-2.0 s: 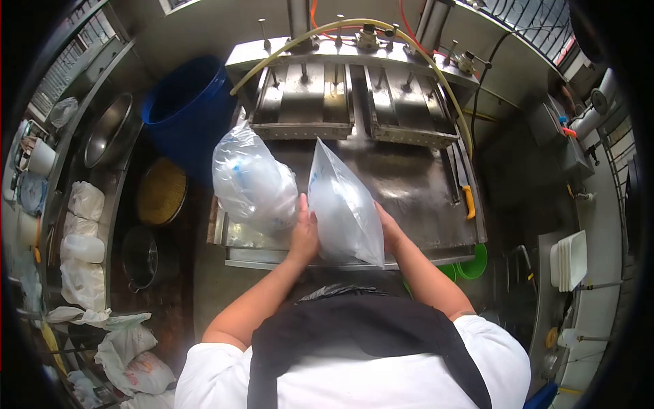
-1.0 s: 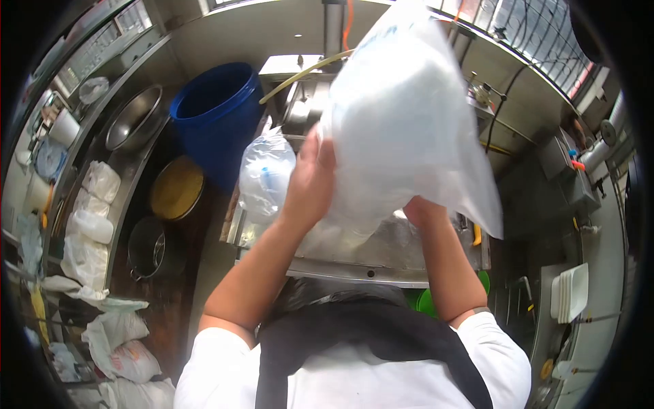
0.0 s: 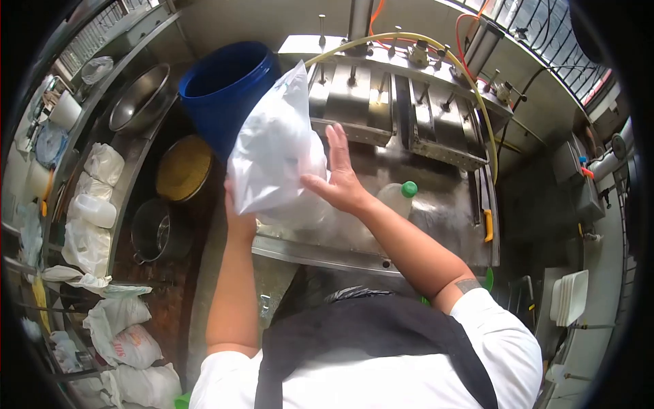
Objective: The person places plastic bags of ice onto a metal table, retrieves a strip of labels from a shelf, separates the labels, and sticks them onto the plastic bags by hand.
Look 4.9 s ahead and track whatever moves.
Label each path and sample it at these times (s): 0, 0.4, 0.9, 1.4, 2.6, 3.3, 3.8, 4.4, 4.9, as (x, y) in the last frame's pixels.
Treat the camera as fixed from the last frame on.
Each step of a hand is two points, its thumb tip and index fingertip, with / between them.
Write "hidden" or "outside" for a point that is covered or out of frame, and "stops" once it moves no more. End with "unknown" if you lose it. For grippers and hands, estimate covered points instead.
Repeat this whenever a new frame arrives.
clear plastic bag of ice with pointed corner: (276, 146) (295, 171) (302, 171) (301, 175) (311, 161) stops
plastic bottle with green cap: (394, 200) (394, 200) (394, 200) (394, 200) (385, 205) (374, 206) stops
left hand: (238, 173)/(249, 158) (279, 185)/(285, 179) (290, 186)/(290, 176) (279, 194)/(282, 182) (278, 230)/(278, 229) (216, 315)/(219, 315) (173, 336)/(178, 337) (121, 316)/(123, 316) (84, 283)/(87, 281)
right hand: (307, 169)/(330, 127) (312, 207)/(322, 172) (314, 200)/(322, 162) (304, 199)/(314, 167) (374, 233)/(392, 204) (256, 284)/(259, 283) (194, 301)/(197, 299) (88, 250)/(89, 246) (24, 251)/(23, 247)

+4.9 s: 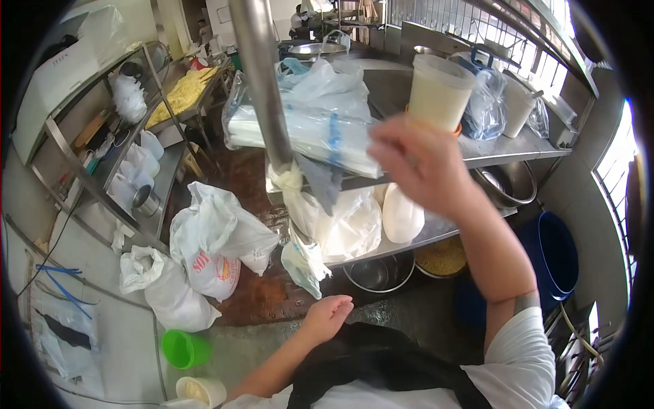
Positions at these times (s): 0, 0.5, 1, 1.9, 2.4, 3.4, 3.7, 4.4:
long strip of labels with blue backing: (294, 67) (318, 55) (331, 49) (535, 141) (546, 256) (545, 302) (539, 303) (479, 266)
left hand: (350, 303)/(348, 298) (320, 282)/(321, 278) (321, 285)/(322, 283) (360, 287)/(355, 265) (393, 232)/(398, 212) (429, 329)/(433, 331) (418, 343)/(410, 347) (400, 325)/(405, 314)
right hand: (377, 151)/(378, 134) (295, 57)/(284, 50) (320, 21)/(315, 13) (583, 144)/(580, 121) (578, 248)/(580, 228) (584, 277)/(591, 256) (580, 283)/(590, 253) (495, 239)/(504, 225)

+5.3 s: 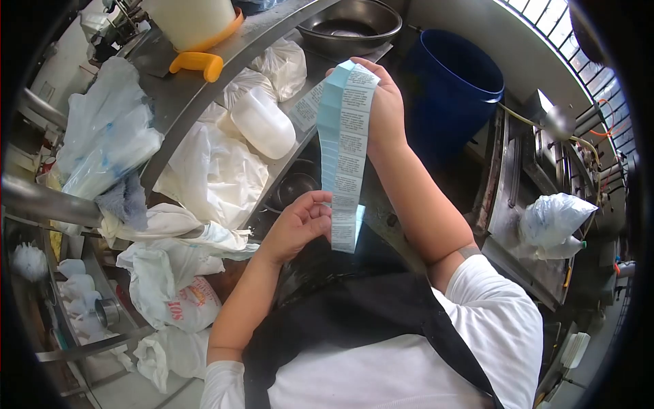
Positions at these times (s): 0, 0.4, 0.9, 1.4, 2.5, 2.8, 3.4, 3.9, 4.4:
long strip of labels with blue backing: (347, 143) (346, 147) (261, 136) (265, 150) (355, 157) (324, 174) (326, 194) (330, 201) (297, 249)
left hand: (329, 217)/(339, 206) (325, 215)/(333, 208) (176, 142)/(206, 123) (148, 143)/(172, 121) (303, 206)/(299, 191) (349, 214)/(329, 171) (329, 199)/(330, 198) (306, 228)/(304, 215) (253, 258)/(250, 231)
right hand: (349, 67)/(349, 59) (351, 79)/(351, 71) (319, 164)/(303, 149) (331, 150)/(321, 145) (367, 108)/(365, 100) (326, 144)/(325, 135) (326, 179)/(325, 156) (365, 181)/(356, 162) (344, 248)/(339, 240)

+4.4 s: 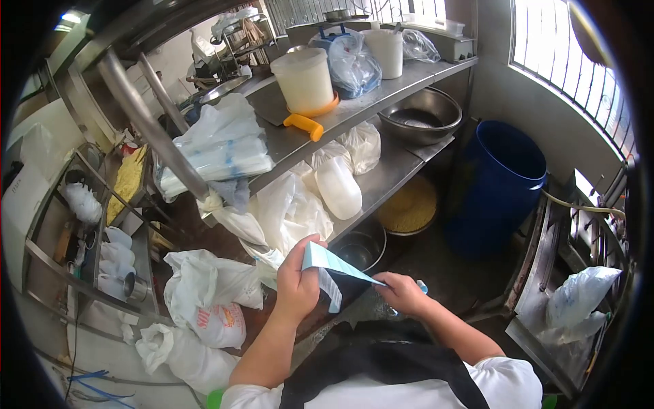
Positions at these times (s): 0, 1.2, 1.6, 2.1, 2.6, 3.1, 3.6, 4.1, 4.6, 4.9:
long strip of labels with blue backing: (342, 268) (460, 371) (532, 386) outside outside (531, 408) (539, 399) stops
left hand: (313, 255)/(317, 237) (381, 351)/(381, 352) (431, 381)/(429, 375) (479, 383)/(481, 371) outside (529, 406)/(529, 405) (551, 393)/(560, 380) (556, 393)/(566, 380) (546, 387)/(552, 376) (529, 406)/(545, 384)
right hand: (378, 285)/(375, 279) outside/(485, 402) unknown

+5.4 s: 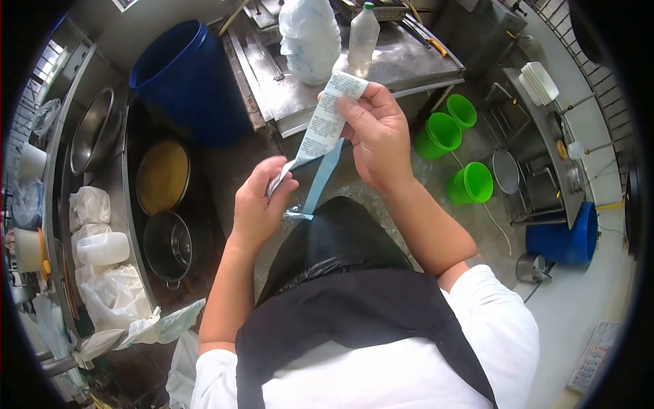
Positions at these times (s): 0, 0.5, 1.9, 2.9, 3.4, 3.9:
long strip of labels with blue backing: (325, 128) (328, 124) (346, 129) (360, 113) (329, 119) (317, 137)
left hand: (287, 176)/(279, 160) (285, 186)/(297, 179) (246, 177)/(248, 165) (237, 172)/(241, 166) (275, 158)/(284, 149) (309, 136)/(315, 127)
right hand: (343, 98)/(341, 84) (356, 94)/(353, 80) (395, 78)/(394, 66) (444, 50)/(442, 40) (360, 83)/(355, 63) (326, 131)/(321, 111)

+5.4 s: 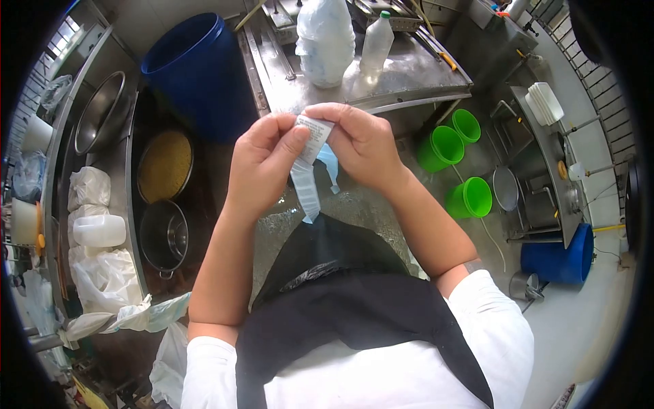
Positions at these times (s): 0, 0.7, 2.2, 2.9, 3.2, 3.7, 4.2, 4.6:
long strip of labels with blue backing: (311, 143) (311, 141) (361, 99) (395, 96) (394, 107) (377, 97) (358, 120) (385, 123)
left hand: (304, 130)/(305, 124) (299, 132)/(295, 113) (326, 169)/(329, 171) (281, 208)/(282, 210) (265, 216)/(270, 214) (236, 221)/(240, 222) (215, 236)/(217, 238) (247, 195)/(241, 182)
right hand: (327, 122)/(314, 108) (323, 128)/(312, 119) (450, 7)/outside (499, 7)/outside (461, 18)/(452, 13) (460, 22)/(444, 14) (418, 58)/(411, 26) (395, 44)/(351, 41)

